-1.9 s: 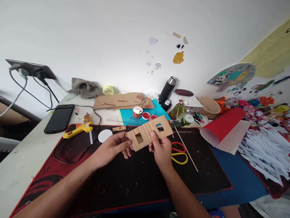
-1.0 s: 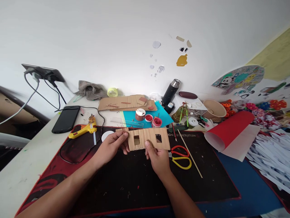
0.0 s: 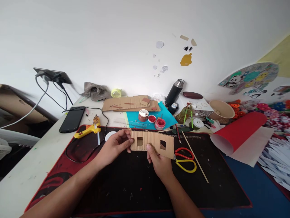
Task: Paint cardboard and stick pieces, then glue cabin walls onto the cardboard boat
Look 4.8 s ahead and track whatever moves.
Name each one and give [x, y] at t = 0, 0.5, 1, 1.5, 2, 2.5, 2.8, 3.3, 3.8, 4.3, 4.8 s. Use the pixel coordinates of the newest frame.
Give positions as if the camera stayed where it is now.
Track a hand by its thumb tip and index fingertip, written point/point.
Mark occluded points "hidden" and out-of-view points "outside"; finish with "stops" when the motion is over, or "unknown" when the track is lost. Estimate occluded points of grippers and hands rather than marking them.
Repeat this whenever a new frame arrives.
cardboard cabin wall strip with two windows: [152, 143] [153, 144] [153, 143] [152, 141] [154, 142] [153, 154] [153, 155] [170, 134] stops
left hand: [136, 139]/[132, 139] [137, 142]/[132, 139] [137, 141]/[132, 138] [137, 140]/[131, 137] [138, 142]/[134, 138] [133, 143]/[133, 144] [132, 142]/[133, 140] [136, 152]/[136, 133] [134, 152]/[136, 140] [139, 155]/[139, 137] [138, 152]/[140, 142]
right hand: [147, 143]/[150, 159] [148, 143]/[151, 160] [150, 142]/[150, 158] [151, 143]/[150, 159] [149, 142]/[151, 159] [148, 148]/[148, 141] [148, 148]/[146, 145] [161, 135]/[157, 141] [162, 135]/[158, 145] [161, 135]/[157, 147] [162, 135]/[161, 149]

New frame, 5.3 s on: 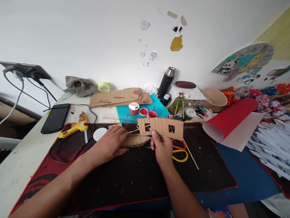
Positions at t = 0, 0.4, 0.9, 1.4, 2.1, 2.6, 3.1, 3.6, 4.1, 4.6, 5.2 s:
cardboard cabin wall strip with two windows: [160, 128] [161, 128] [160, 128] [159, 127] [158, 127] [158, 128] [158, 128] [158, 128] [160, 129] [134, 126] [17, 119]
left hand: [128, 147]/[131, 136] [127, 147]/[131, 136] [127, 146]/[132, 136] [127, 148]/[133, 135] [127, 147]/[133, 137] [127, 147]/[132, 137] [127, 148]/[134, 137] [87, 121]/[88, 122] [75, 129]/[72, 130] [84, 132]/[90, 118] [21, 123]/[31, 122]
right hand: [152, 129]/[151, 142] [152, 129]/[151, 143] [152, 129]/[151, 142] [151, 129]/[152, 143] [150, 130]/[149, 139] [150, 130]/[148, 139] [150, 130]/[149, 141] [150, 130]/[147, 138] [150, 132]/[147, 139] [126, 134]/[132, 147] [82, 137]/[82, 140]

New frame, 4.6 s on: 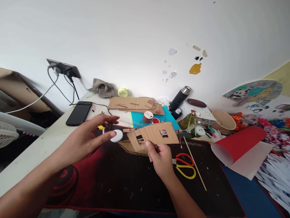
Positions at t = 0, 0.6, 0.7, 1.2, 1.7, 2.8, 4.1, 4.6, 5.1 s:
cardboard cabin wall strip with two windows: [153, 134] [61, 110] [72, 116] [89, 120] [89, 120] [54, 97] [126, 105] stops
yellow hot glue gun: [101, 127] [101, 127] [101, 127] [101, 127] [101, 127] [122, 130] [158, 130] stops
left hand: [117, 132]/[117, 120] [66, 114]/[67, 114] [71, 117]/[74, 119] [89, 119]/[86, 126] [87, 121]/[86, 127] [68, 104]/[70, 107] [136, 113]/[131, 113] stops
right hand: [146, 140]/[148, 154] [105, 136]/[104, 138] [94, 138]/[94, 136] [84, 130]/[83, 135] [103, 120]/[90, 132] [105, 139]/[106, 128] [157, 129]/[144, 137] [157, 128]/[147, 140] [158, 129]/[148, 141]

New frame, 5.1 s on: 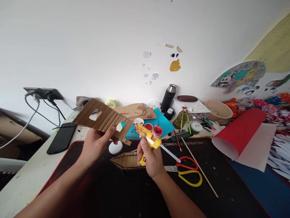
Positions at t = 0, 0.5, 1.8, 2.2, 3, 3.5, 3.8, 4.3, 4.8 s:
cardboard cabin wall strip with two windows: [106, 119] [106, 119] [105, 119] [105, 118] [107, 123] [128, 144] [131, 151] [95, 112] [104, 116]
yellow hot glue gun: [147, 138] [147, 139] [147, 139] [148, 139] [154, 135] [155, 133] [155, 132] [155, 136] [147, 141]
left hand: [119, 125]/[115, 127] [118, 126]/[115, 128] [117, 125]/[115, 125] [116, 125]/[115, 125] [118, 133]/[117, 138] [135, 155]/[130, 156] [137, 164]/[134, 164] [111, 120]/[109, 121] [117, 125]/[113, 130]
right hand: [143, 137]/[139, 153] [142, 137]/[140, 156] [141, 138]/[137, 150] [142, 139]/[137, 154] [154, 132]/[136, 134] unknown

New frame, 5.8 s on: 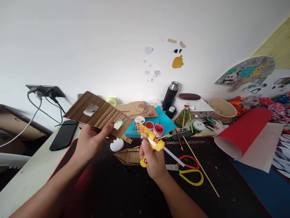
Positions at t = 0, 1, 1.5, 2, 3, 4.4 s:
cardboard cabin wall strip with two windows: [103, 114] [103, 114] [102, 114] [102, 113] [99, 113] [97, 112]
yellow hot glue gun: [150, 139] [149, 139] [147, 140] [146, 141] [143, 143] [140, 145]

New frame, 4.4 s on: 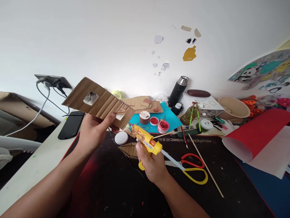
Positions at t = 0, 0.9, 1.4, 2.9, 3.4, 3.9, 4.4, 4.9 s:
cardboard cabin wall strip with two windows: [103, 104] [101, 103] [103, 105] [101, 103] [108, 108] [133, 145] [113, 113] [106, 105]
yellow hot glue gun: [145, 140] [145, 142] [145, 141] [141, 145] [161, 132] [163, 130] [165, 130] [147, 141]
left hand: [120, 114]/[115, 114] [118, 113]/[113, 112] [119, 114]/[115, 115] [117, 112]/[114, 113] [121, 121]/[120, 123] [137, 157]/[144, 151] [125, 128]/[121, 127] [119, 114]/[116, 116]
right hand: [136, 143]/[142, 158] [137, 146]/[129, 156] [138, 142]/[141, 161] [130, 148]/[134, 160] [161, 131]/[144, 141] [165, 129]/[145, 130] [166, 128]/[147, 132] [142, 143]/[132, 154]

